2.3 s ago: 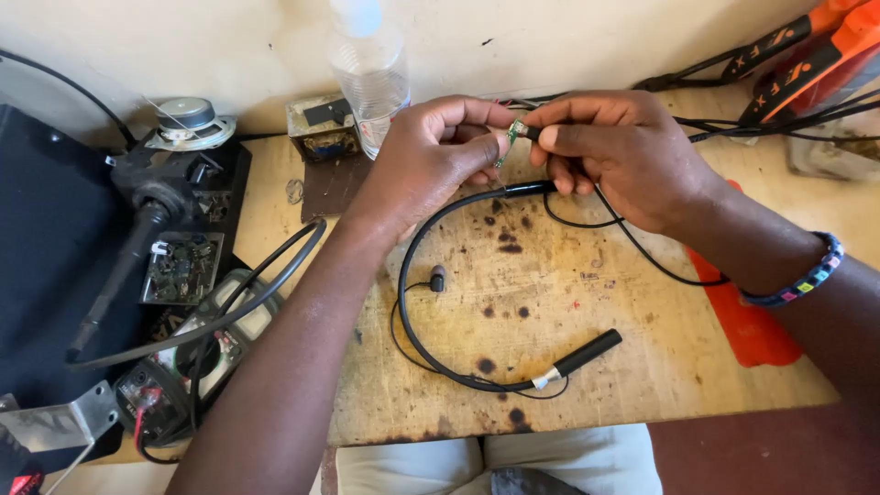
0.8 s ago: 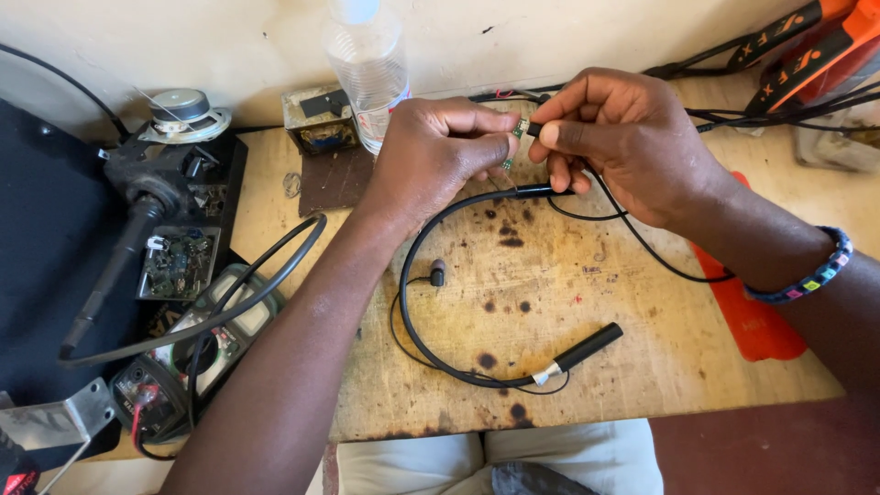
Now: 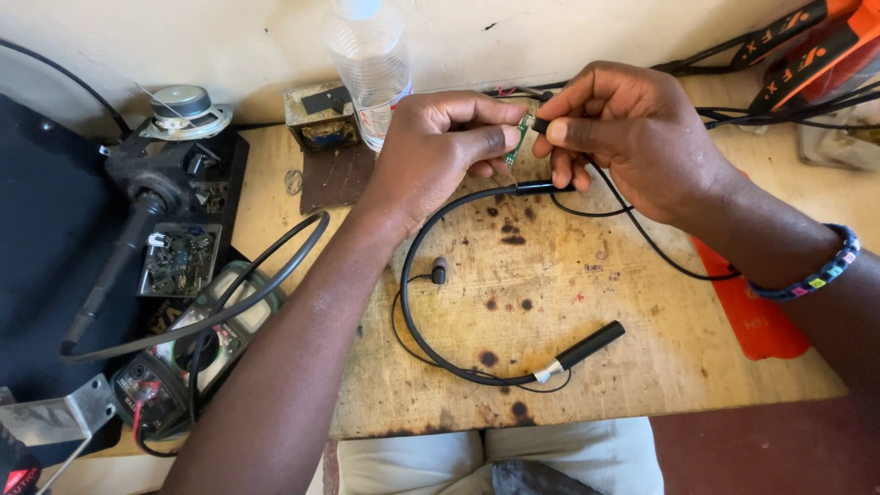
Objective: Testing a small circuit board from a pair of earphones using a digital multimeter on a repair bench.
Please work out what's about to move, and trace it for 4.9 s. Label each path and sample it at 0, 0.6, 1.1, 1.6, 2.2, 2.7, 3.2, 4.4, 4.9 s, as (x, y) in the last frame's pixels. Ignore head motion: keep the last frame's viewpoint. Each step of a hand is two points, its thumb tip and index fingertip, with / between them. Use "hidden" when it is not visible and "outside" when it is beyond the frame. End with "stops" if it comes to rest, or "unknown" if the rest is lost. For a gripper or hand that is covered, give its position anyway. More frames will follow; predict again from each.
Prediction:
small green circuit board: (520, 139) (521, 138) (521, 135) (521, 135) (522, 133) (521, 135) (521, 136) (509, 157) (491, 145)
black charging cable: (630, 213) (630, 213) (628, 212) (628, 213) (629, 213) (630, 214) (629, 213) (629, 218) (646, 197)
left hand: (515, 133)/(522, 117) (516, 133)/(525, 110) (507, 111)/(528, 112) (506, 115)/(528, 113) (508, 116)/(527, 112) (511, 118)/(529, 113) (513, 120)/(528, 113) (519, 127)/(518, 141) (497, 108)/(507, 116)
right hand: (550, 129)/(544, 123) (551, 129)/(544, 120) (555, 127)/(545, 119) (554, 126)/(547, 117) (553, 126)/(548, 115) (555, 128)/(548, 117) (552, 127)/(545, 118) (541, 135)/(535, 151) (576, 91)/(579, 95)

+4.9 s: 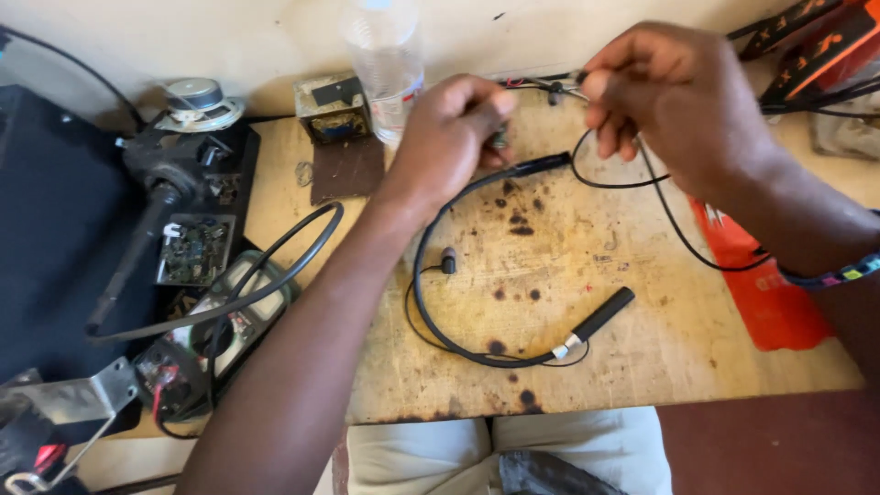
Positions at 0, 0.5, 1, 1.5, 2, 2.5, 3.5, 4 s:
small green circuit board: (499, 139) (507, 136) (524, 148) (554, 111) (555, 119) stops
left hand: (505, 102)/(515, 110) (523, 104)/(522, 112) (545, 119)/(536, 124) (535, 144)/(546, 151) (531, 141)/(539, 149) (522, 136)/(535, 141) stops
right hand: (584, 84)/(587, 88) (607, 75)/(601, 76) (542, 139)/(531, 113) (564, 106)/(566, 87) (573, 107)/(579, 96) (569, 114)/(572, 95) (569, 121)/(571, 99) (571, 123)/(570, 98)

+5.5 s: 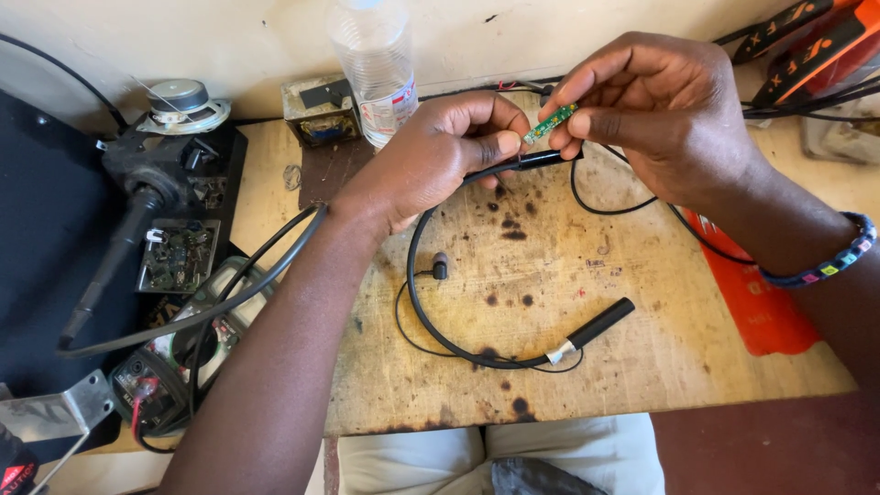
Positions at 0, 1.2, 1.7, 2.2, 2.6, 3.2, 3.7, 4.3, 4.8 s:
left hand: (518, 136)/(528, 142) (517, 138)/(529, 144) (518, 138)/(528, 146) (519, 137)/(529, 145) (519, 139)/(529, 145) (520, 140)/(531, 144) (519, 138)/(533, 144) (523, 140)/(535, 149) (535, 150)/(533, 152)
right hand: (568, 123)/(567, 98) (568, 122)/(567, 99) (567, 121)/(566, 99) (567, 120)/(568, 99) (567, 121)/(569, 99) (566, 119)/(569, 99) (566, 120)/(568, 100) (566, 104)/(563, 96) (565, 99)/(559, 94)

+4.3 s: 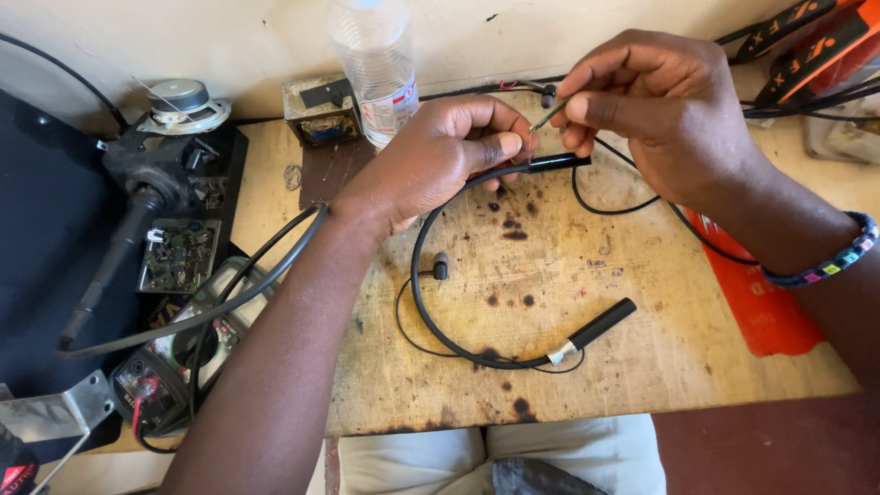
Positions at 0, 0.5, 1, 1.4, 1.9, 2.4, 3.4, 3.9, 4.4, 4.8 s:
small green circuit board: (550, 115) (550, 119) (550, 122) (550, 116) (548, 116) (547, 116) (558, 105) (552, 104) stops
black neckband earphones: (414, 276) (416, 277) (415, 278) (413, 275) (414, 275) (414, 275) (413, 264) (412, 257) stops
left hand: (524, 140)/(536, 149) (535, 150)/(534, 152) (536, 151)/(531, 155) (530, 144)/(526, 148) (522, 144)/(521, 146) (521, 148)/(522, 146) (508, 151)/(522, 135) (494, 139)/(521, 134) (496, 135)/(518, 128) (496, 133)/(518, 127)
right hand: (566, 103)/(564, 95) (565, 99)/(560, 93) (569, 100)/(559, 94) (566, 94)/(562, 91) (564, 96)/(560, 91) (564, 99)/(560, 92) (578, 87)/(575, 80) (571, 88)/(562, 84) (574, 85)/(570, 75) (570, 90)/(571, 77)

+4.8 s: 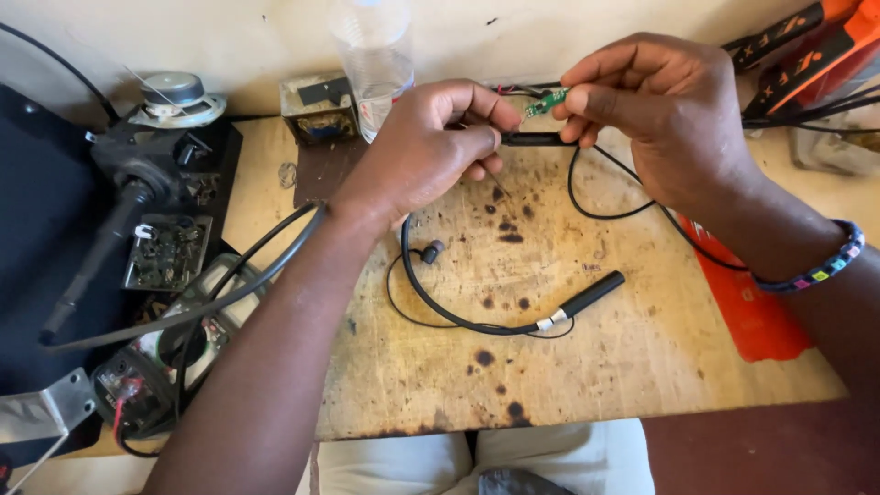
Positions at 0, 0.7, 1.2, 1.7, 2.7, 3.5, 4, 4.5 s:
small green circuit board: (546, 102) (546, 101) (548, 100) (545, 114) (545, 145) stops
left hand: (494, 135)/(515, 129) (497, 131)/(516, 123) (501, 127)/(515, 120) (497, 133)/(513, 122) (414, 28)/(425, 35) (292, 2)/(348, 17) (366, 1)/(406, 37) (397, 22)/(427, 57)
right hand: (567, 94)/(568, 81) (566, 96)/(570, 86) (568, 95)/(575, 84) (563, 109)/(572, 93) (580, 69)/(579, 97) (638, 28)/(630, 52) (551, 106)/(535, 95) (559, 102)/(537, 100)

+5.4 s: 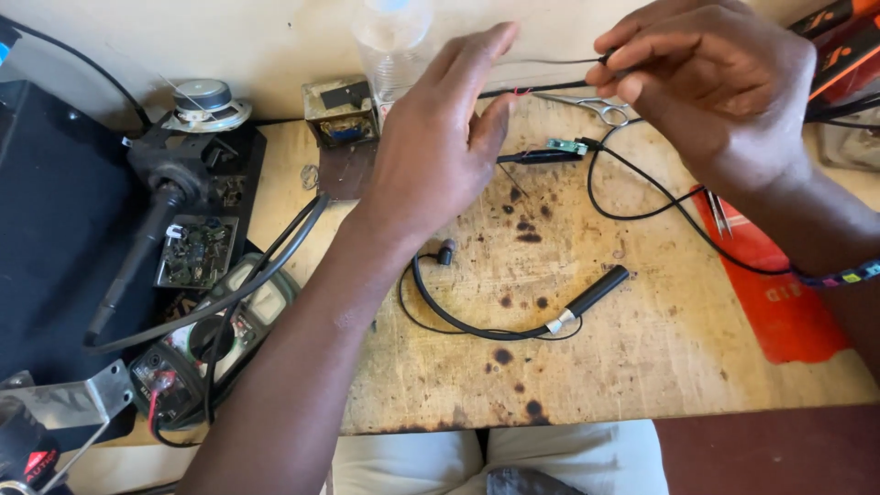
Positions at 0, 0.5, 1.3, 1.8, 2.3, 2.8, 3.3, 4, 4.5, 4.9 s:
small green circuit board: (567, 146) (567, 146) (567, 146) (567, 146) (567, 146) (566, 151) (548, 126) stops
detached earbud with thin wire: (608, 58) (609, 49) (588, 86) (567, 98) hidden hidden hidden hidden hidden hidden
left hand: (517, 103)/(506, 22) (522, 91)/(513, 67) (517, 60)/(521, 66) (501, 88)/(494, 90) (518, 104)/(535, 76) (555, 158)/(549, 125) (543, 139)/(540, 144) (535, 137)/(529, 150) (539, 133)/(533, 144) (531, 114)/(536, 147)
right hand: (613, 72)/(620, 68) (609, 68)/(616, 49) (582, 97)/(583, 71) (579, 104)/(578, 105) (581, 133)/(572, 127) (574, 137)/(569, 140) (552, 109)/(552, 118) (563, 145)/(557, 115) (565, 139)/(566, 116) (565, 141)/(570, 116)

